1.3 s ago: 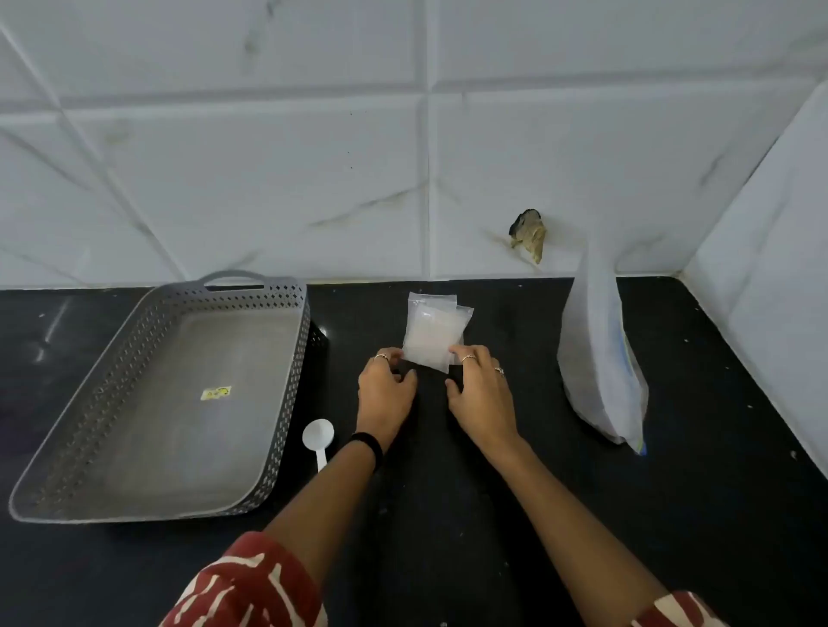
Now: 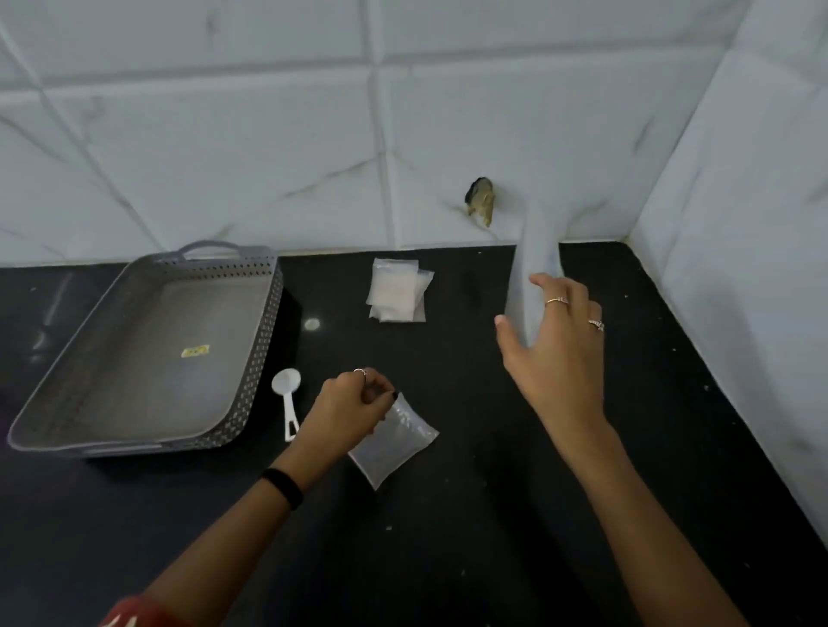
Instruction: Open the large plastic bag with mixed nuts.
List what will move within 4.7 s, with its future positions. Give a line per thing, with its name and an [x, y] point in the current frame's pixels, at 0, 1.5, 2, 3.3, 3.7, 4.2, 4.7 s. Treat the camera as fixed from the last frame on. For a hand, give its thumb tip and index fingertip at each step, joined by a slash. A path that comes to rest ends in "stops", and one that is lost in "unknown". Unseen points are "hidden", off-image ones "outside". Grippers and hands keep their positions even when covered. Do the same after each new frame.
large blue-zip plastic bag of mixed nuts: [532, 287] [490, 403] [522, 385] [510, 378] [504, 394] [479, 410] [459, 464]
small clear zip bag: [393, 442] [375, 460] stops
left hand: [392, 389]/[396, 389] [475, 391]/[486, 383] [523, 319]/[500, 336] [437, 313]/[456, 315] [396, 312]/[412, 316] [401, 377]/[410, 376] [428, 376]/[432, 377]
right hand: [503, 319]/[536, 284] [517, 382]/[505, 379] [532, 332]/[523, 325] [576, 336]/[572, 321] [635, 315]/[629, 304] [577, 395]/[556, 384] [536, 447]/[528, 444]

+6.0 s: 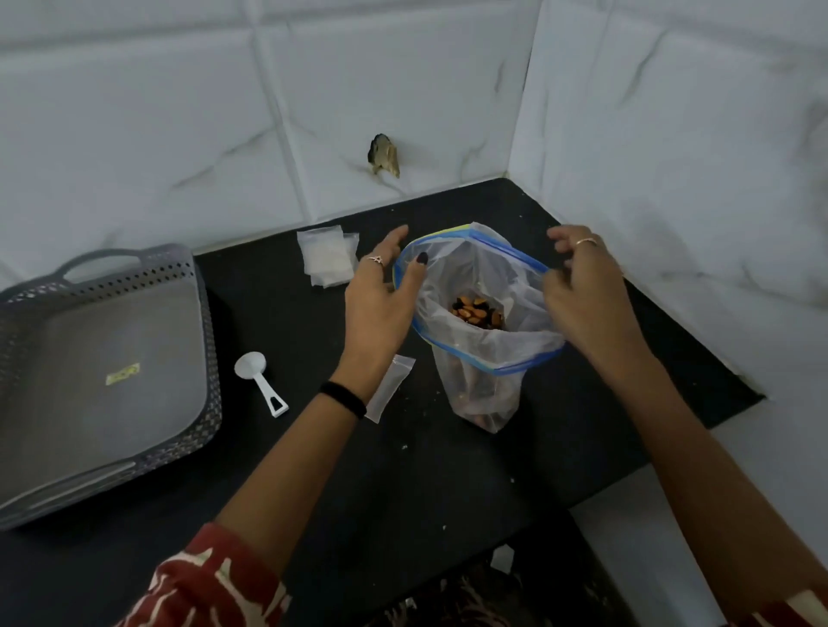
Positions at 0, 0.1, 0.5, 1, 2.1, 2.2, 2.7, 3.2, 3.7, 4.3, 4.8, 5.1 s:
large blue-zip plastic bag of mixed nuts: [479, 330] [481, 328] [480, 332] [495, 341] [475, 344] [472, 345] [478, 330] [470, 334] [477, 333] [462, 342] [477, 332] [494, 333]
left hand: [423, 257]/[409, 227] [430, 253]/[421, 222] [448, 245]/[446, 218] [449, 238]/[474, 259] [459, 269]/[418, 249] [461, 281]/[421, 273] [416, 313]/[429, 314] [420, 311]/[447, 301] [412, 298]/[394, 275] [433, 291]/[454, 254] [434, 239]/[435, 264] [427, 271]/[443, 281]
right hand: [546, 268]/[543, 233] [521, 257]/[523, 221] [495, 252]/[501, 239] [492, 261]/[477, 276] [475, 259]/[525, 267] [487, 285]/[529, 289] [550, 317]/[545, 318] [535, 329]/[520, 320] [532, 325]/[527, 320] [483, 292]/[494, 261] [509, 263]/[499, 269] [500, 274]/[486, 281]

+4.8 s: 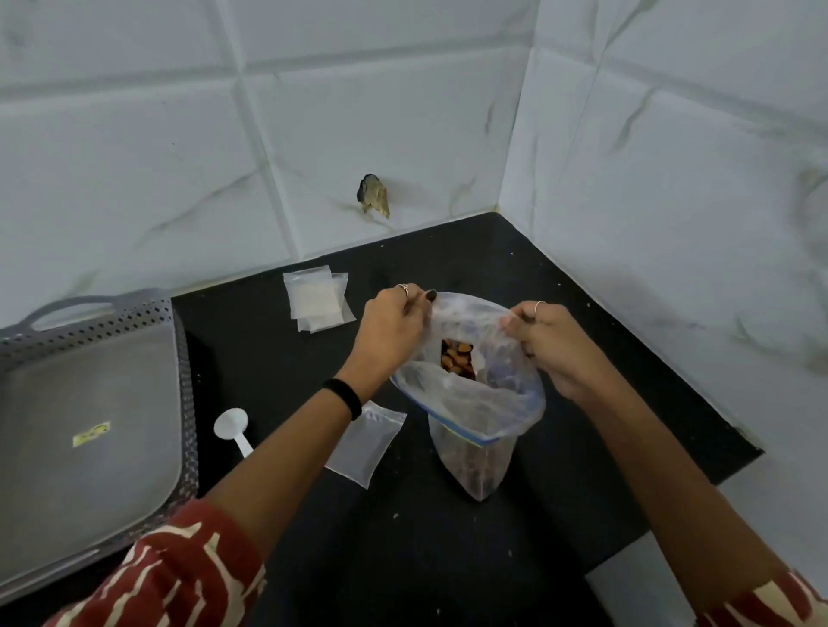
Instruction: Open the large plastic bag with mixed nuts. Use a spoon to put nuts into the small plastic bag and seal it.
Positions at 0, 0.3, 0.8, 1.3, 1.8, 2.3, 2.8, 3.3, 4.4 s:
large blue-zip plastic bag of mixed nuts: [471, 390] [488, 390] [492, 424] [492, 422] [501, 447] [502, 473] [514, 494] [500, 451] [501, 484]
left hand: [426, 292]/[427, 319] [419, 321]/[435, 332] [453, 377]/[393, 347] [442, 403]/[437, 420] [434, 447]/[451, 441] [451, 471]/[470, 456] [491, 445]/[486, 400] [471, 371]/[463, 391] [358, 458]/[361, 429]
right hand: [503, 318]/[493, 324] [494, 329]/[480, 337] [497, 361]/[521, 339] [537, 397]/[548, 406] [560, 442]/[553, 443] [543, 470]/[516, 450] [533, 446]/[554, 381] [511, 389]/[504, 383] [518, 405]/[508, 386]

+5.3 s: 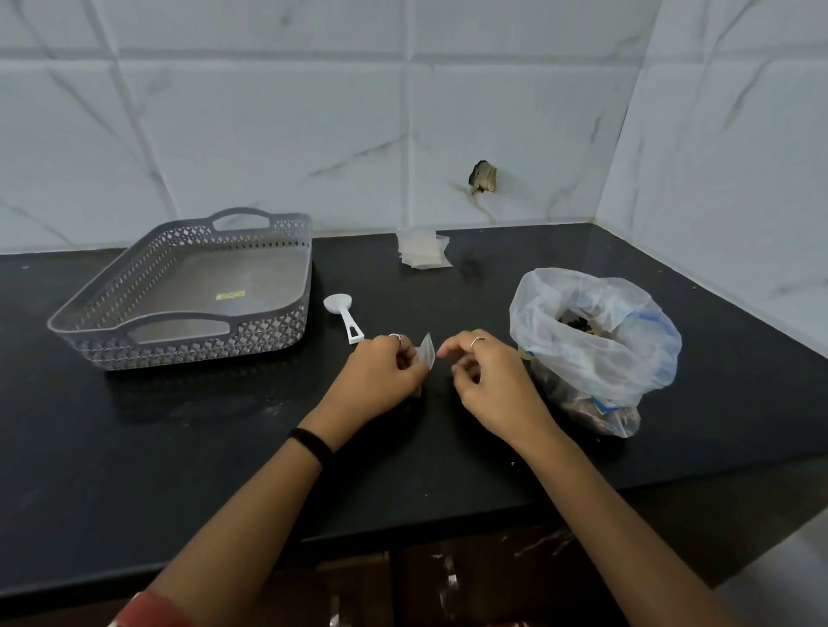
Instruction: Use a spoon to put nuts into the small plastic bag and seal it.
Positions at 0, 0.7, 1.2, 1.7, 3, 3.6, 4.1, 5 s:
small clear zip bag: [423, 357] [426, 331] [444, 342] [430, 349] [337, 309] [485, 321] [491, 345] [514, 354]
white plastic measuring spoon: [345, 315] [345, 315] [345, 315] [345, 315] [387, 292] [686, 275] [605, 323] [612, 334]
left hand: [421, 357]/[413, 374] [413, 325]/[407, 329] [447, 353]/[445, 296] [448, 372]/[446, 333] [356, 313]/[340, 311] [500, 335]/[488, 308] [492, 369]/[491, 317] [544, 368]/[537, 328]
right hand: [459, 367]/[436, 355] [440, 365]/[435, 355] [451, 365]/[448, 359] [460, 376]/[422, 354] [390, 297]/[396, 306] [723, 280]/[699, 282] [624, 319]/[605, 320] [627, 325]/[604, 332]

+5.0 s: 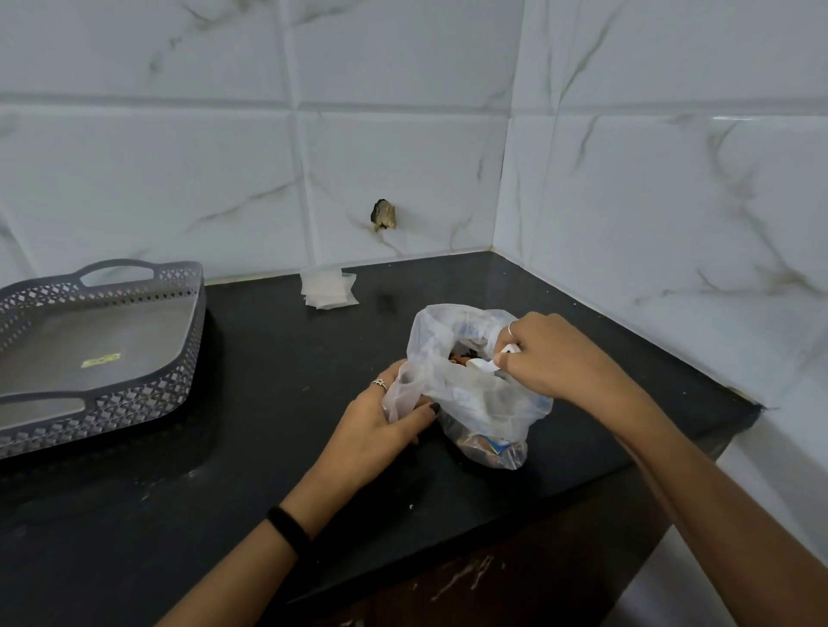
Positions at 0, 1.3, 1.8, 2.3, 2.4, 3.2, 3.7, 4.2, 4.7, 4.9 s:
large blue-zip plastic bag of mixed nuts: [477, 388] [471, 376] [459, 389] [459, 389] [459, 389] [459, 389] [459, 389] [476, 377] stops
small clear zip bag: [402, 393] [387, 391] [382, 350] [389, 372] [389, 372] [372, 378] [391, 395] [411, 394] [421, 397] [418, 396]
white plastic measuring spoon: [494, 361] [497, 327] [489, 302] [435, 341] [433, 346] [386, 358] [509, 348] [478, 351] [489, 345] [481, 348]
left hand: [434, 403]/[427, 362] [405, 385]/[413, 370] [401, 362]/[399, 355] [422, 379]/[387, 351] [425, 376]/[386, 349] [414, 379]/[365, 337] [436, 396]/[410, 373] [451, 385]/[435, 361] [457, 390]/[452, 365] [455, 388]/[450, 361]
right hand: [505, 351]/[489, 358] [527, 327]/[513, 337] [526, 306]/[508, 314] [475, 332]/[457, 345] [466, 334]/[447, 350] [442, 357]/[412, 347] [526, 350]/[505, 346] [487, 352]/[484, 357] [485, 355]/[495, 369] [485, 349]/[490, 366]

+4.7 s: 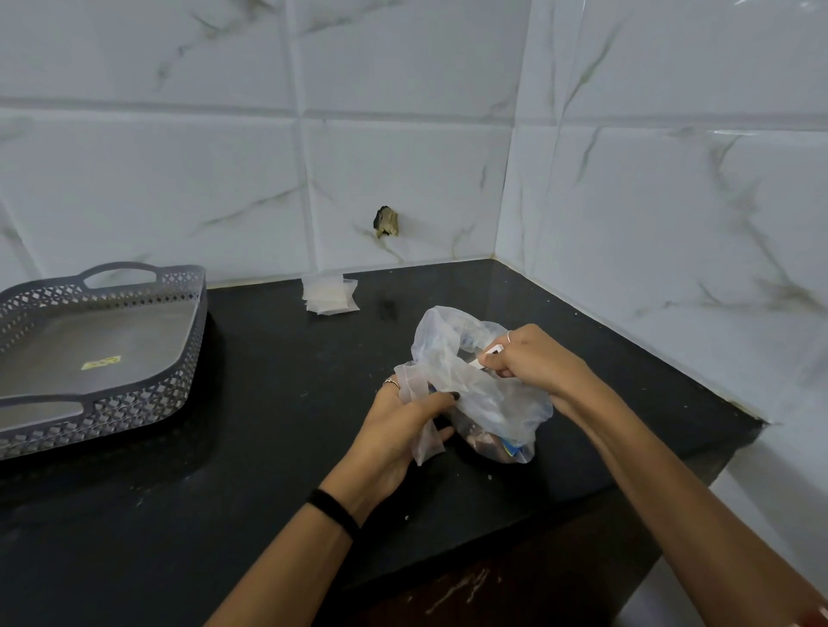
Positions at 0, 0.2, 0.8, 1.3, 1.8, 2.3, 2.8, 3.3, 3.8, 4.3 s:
large blue-zip plastic bag of mixed nuts: [481, 388] [477, 388] [480, 390] [475, 398] [475, 398] [475, 398] [477, 390] [480, 394] [472, 396] [465, 397]
small clear zip bag: [419, 406] [416, 405] [409, 406] [398, 384] [383, 389] [395, 397] [425, 415] [424, 386] [409, 390] [382, 383]
white plastic measuring spoon: [488, 356] [480, 359] [501, 338] [442, 340] [398, 377] [514, 339] [502, 368] [509, 367] [495, 369] [506, 352]
left hand: [456, 400]/[451, 374] [454, 398]/[449, 370] [449, 396]/[424, 369] [432, 393]/[397, 371] [422, 389]/[382, 364] [436, 397]/[405, 383] [437, 394]/[437, 382] [452, 385]/[454, 374] [437, 387]/[429, 378] [413, 383]/[392, 377]
right hand: [484, 365]/[494, 379] [485, 359]/[489, 376] [526, 336]/[520, 347] [482, 334]/[469, 360] [434, 394]/[416, 385] [536, 338]/[515, 344] [505, 379]/[510, 382] [495, 374]/[506, 385] [512, 374]/[498, 382] [529, 351]/[516, 361]

